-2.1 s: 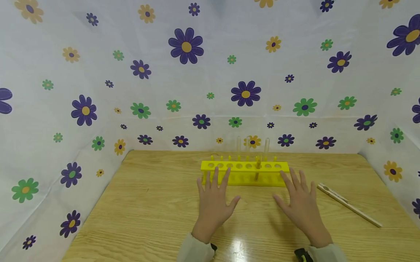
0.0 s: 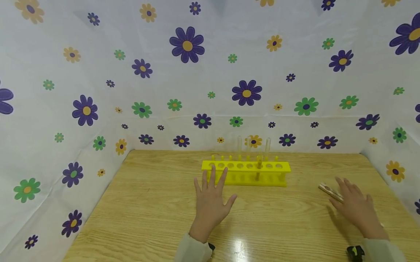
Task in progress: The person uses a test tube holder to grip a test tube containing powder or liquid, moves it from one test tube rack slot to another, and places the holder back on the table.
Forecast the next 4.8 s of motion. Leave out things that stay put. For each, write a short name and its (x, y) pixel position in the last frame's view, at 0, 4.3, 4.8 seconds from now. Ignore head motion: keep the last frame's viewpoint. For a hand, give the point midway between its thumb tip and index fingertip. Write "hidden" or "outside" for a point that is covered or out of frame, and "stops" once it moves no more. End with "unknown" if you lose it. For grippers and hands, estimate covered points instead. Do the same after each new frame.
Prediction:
right hand: (317, 183) (330, 194) unknown

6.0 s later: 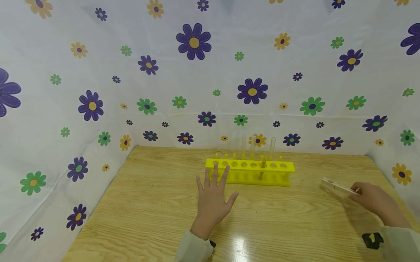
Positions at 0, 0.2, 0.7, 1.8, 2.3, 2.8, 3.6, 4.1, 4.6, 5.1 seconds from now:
wooden test tube holder: (351, 191) (351, 188) (346, 181) (331, 172) (327, 170) (324, 168) (319, 167) (316, 168) (313, 165) (309, 165)
right hand: (333, 190) (331, 187) (326, 180) (313, 172) (309, 170) (306, 167) (301, 167) (298, 167) (297, 164) (295, 163)

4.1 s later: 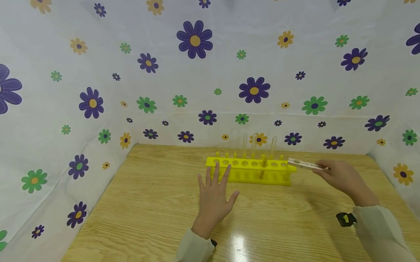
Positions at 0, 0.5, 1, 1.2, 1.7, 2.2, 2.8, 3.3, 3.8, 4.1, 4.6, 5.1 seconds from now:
wooden test tube holder: (318, 167) (315, 165) (312, 164) (311, 165) (309, 164) (308, 165) (305, 165) (302, 165) (301, 165) (300, 165) (298, 165) (296, 165)
right hand: (300, 166) (299, 164) (297, 163) (296, 163) (295, 163) (293, 163) (291, 163) (288, 163) (287, 163) (286, 163) (284, 164) (282, 164)

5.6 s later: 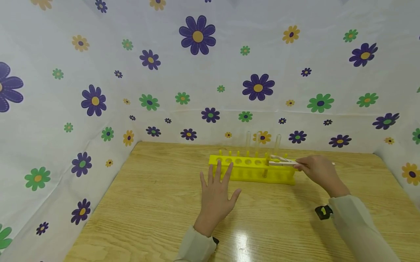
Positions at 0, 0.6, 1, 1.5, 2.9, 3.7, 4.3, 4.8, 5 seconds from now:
wooden test tube holder: (297, 163) (295, 163) (294, 163) (292, 163) (288, 162) stops
right hand: (283, 162) (281, 161) (279, 162) (277, 163) (273, 162) stops

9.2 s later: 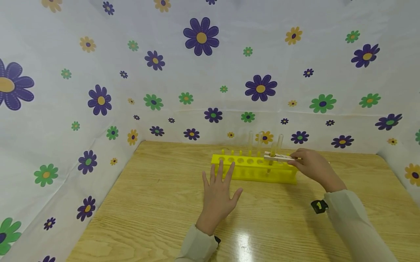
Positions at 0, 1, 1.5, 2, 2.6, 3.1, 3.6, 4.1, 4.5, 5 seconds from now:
wooden test tube holder: (293, 158) (295, 152) (296, 148) (298, 143) (297, 133) (293, 130) (282, 131) (274, 132) (270, 132) (266, 133)
glass test tube with yellow-brown contents: (272, 155) (274, 149) (276, 145) (276, 141) (276, 133) (271, 130) (261, 132) (252, 133) (248, 133) (244, 134)
right hand: (278, 159) (280, 154) (281, 150) (282, 146) (283, 137) (278, 133) (269, 134) (260, 135) (256, 137) (252, 137)

